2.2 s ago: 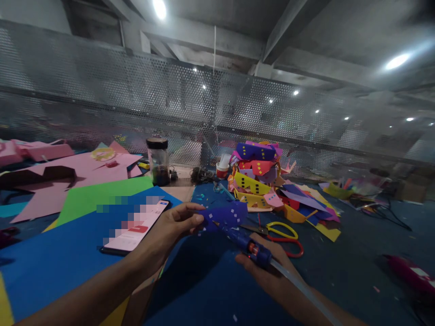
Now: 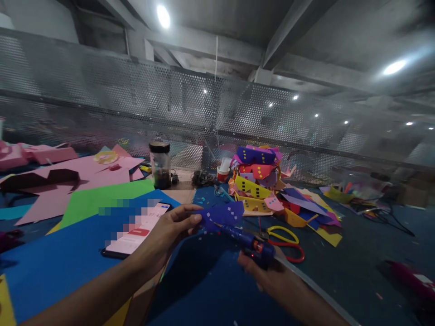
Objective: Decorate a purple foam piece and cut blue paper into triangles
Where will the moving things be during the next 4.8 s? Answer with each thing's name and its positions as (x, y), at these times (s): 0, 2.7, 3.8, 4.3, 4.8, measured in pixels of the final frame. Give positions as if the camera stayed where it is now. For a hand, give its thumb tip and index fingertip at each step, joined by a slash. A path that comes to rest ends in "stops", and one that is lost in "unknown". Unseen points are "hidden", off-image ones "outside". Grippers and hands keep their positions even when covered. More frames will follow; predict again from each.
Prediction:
purple foam piece with small square decorations: (223, 215) (208, 198) (220, 212) stops
blue hot glue gun: (252, 243) (236, 238) (244, 240) stops
left hand: (204, 216)/(202, 210) (192, 203)/(191, 199) (202, 213)/(201, 207) stops
right hand: (239, 255)/(243, 259) (228, 252)/(234, 256) (235, 249)/(235, 246) (235, 249)/(235, 247) (235, 249)/(238, 249)

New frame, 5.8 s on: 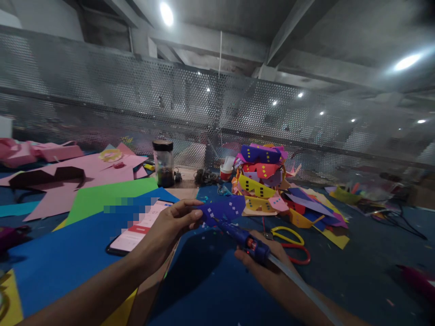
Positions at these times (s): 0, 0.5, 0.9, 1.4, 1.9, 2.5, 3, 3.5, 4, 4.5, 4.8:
right hand: (239, 250)/(240, 245) (239, 252)/(238, 246) (239, 251)/(239, 247) (241, 249)/(241, 245) (240, 251)/(240, 247) (239, 252)/(239, 247) (239, 252)/(239, 247) (242, 252)/(240, 247) (241, 249)/(242, 251) (237, 251)/(243, 255) (239, 249)/(241, 249)

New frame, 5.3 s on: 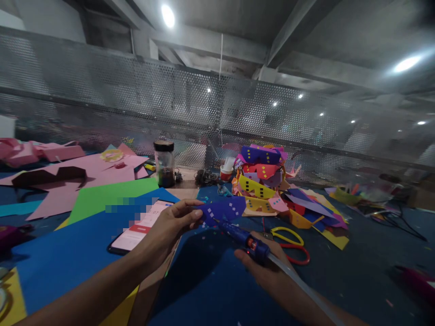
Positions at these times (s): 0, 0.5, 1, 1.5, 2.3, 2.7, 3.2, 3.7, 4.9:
purple foam piece with small square decorations: (223, 210) (223, 210) (223, 210) (223, 209) (222, 208) (221, 208) (211, 195) stops
blue hot glue gun: (247, 241) (248, 242) (247, 242) (247, 241) (248, 240) (252, 228) (246, 230) (225, 227) (237, 225)
left hand: (205, 212)/(203, 205) (206, 212)/(204, 205) (206, 212)/(204, 205) (205, 212)/(204, 205) (205, 210)/(203, 205) (204, 210)/(202, 204) (195, 200)/(194, 193) (191, 197)/(188, 191) (194, 198)/(193, 192)
right hand: (241, 251)/(241, 250) (240, 250)/(241, 250) (240, 250)/(241, 252) (240, 251)/(242, 252) (239, 249)/(243, 253) (238, 239)/(241, 250) (236, 241)/(239, 248) (223, 240)/(229, 245) (230, 240)/(237, 245)

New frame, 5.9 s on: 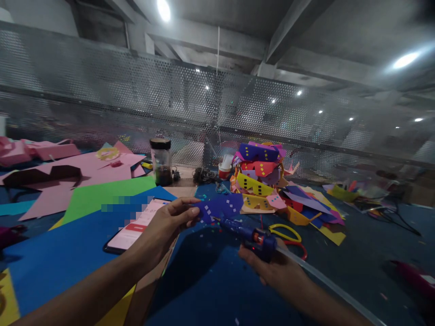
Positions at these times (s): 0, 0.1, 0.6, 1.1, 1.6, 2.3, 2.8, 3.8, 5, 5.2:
purple foam piece with small square decorations: (220, 207) (221, 207) (223, 209) (222, 209) (222, 207) (222, 207) (222, 208) (220, 209) (225, 226) (226, 226)
blue hot glue gun: (253, 237) (252, 237) (251, 236) (251, 238) (249, 240) (250, 239) (251, 239) (282, 223) (346, 265) (350, 265)
left hand: (203, 209)/(201, 203) (204, 210)/(201, 203) (204, 211)/(202, 205) (203, 210)/(201, 205) (203, 210)/(201, 203) (203, 210)/(201, 203) (203, 210)/(202, 204) (201, 209)/(201, 202) (211, 219)/(210, 210) (209, 219)/(209, 210)
right hand: (239, 248)/(244, 250) (238, 248)/(243, 251) (239, 248)/(244, 253) (241, 249)/(246, 254) (238, 251)/(240, 254) (238, 251)/(241, 252) (240, 250)/(244, 253) (265, 230)/(264, 226) (358, 287)/(347, 262) (363, 287)/(348, 260)

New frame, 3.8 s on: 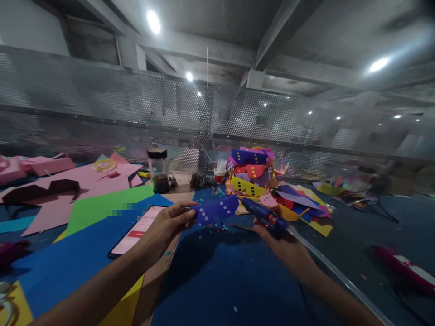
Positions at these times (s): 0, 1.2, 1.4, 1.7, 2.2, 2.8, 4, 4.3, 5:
purple foam piece with small square decorations: (216, 210) (221, 225) (222, 225) (222, 226) (223, 229) (228, 232) (236, 258) (236, 259) (237, 264)
blue hot glue gun: (266, 216) (329, 252) (333, 252) (332, 246) (350, 250) (352, 247) (361, 260) stops
left hand: (198, 211)/(199, 205) (208, 220)/(207, 212) (206, 220)/(206, 212) (205, 221)/(206, 211) (206, 223)/(208, 214) (208, 224)/(210, 216) (212, 238)/(216, 229) (213, 240)/(216, 228) (214, 243)/(219, 231)
right hand: (256, 226)/(256, 223) (342, 272)/(333, 250) (346, 271)/(334, 249) (350, 265)/(332, 243) (365, 265)/(352, 249) (354, 242)/(340, 228) (251, 228)/(254, 236) (252, 231)/(256, 238) (254, 242)/(248, 235)

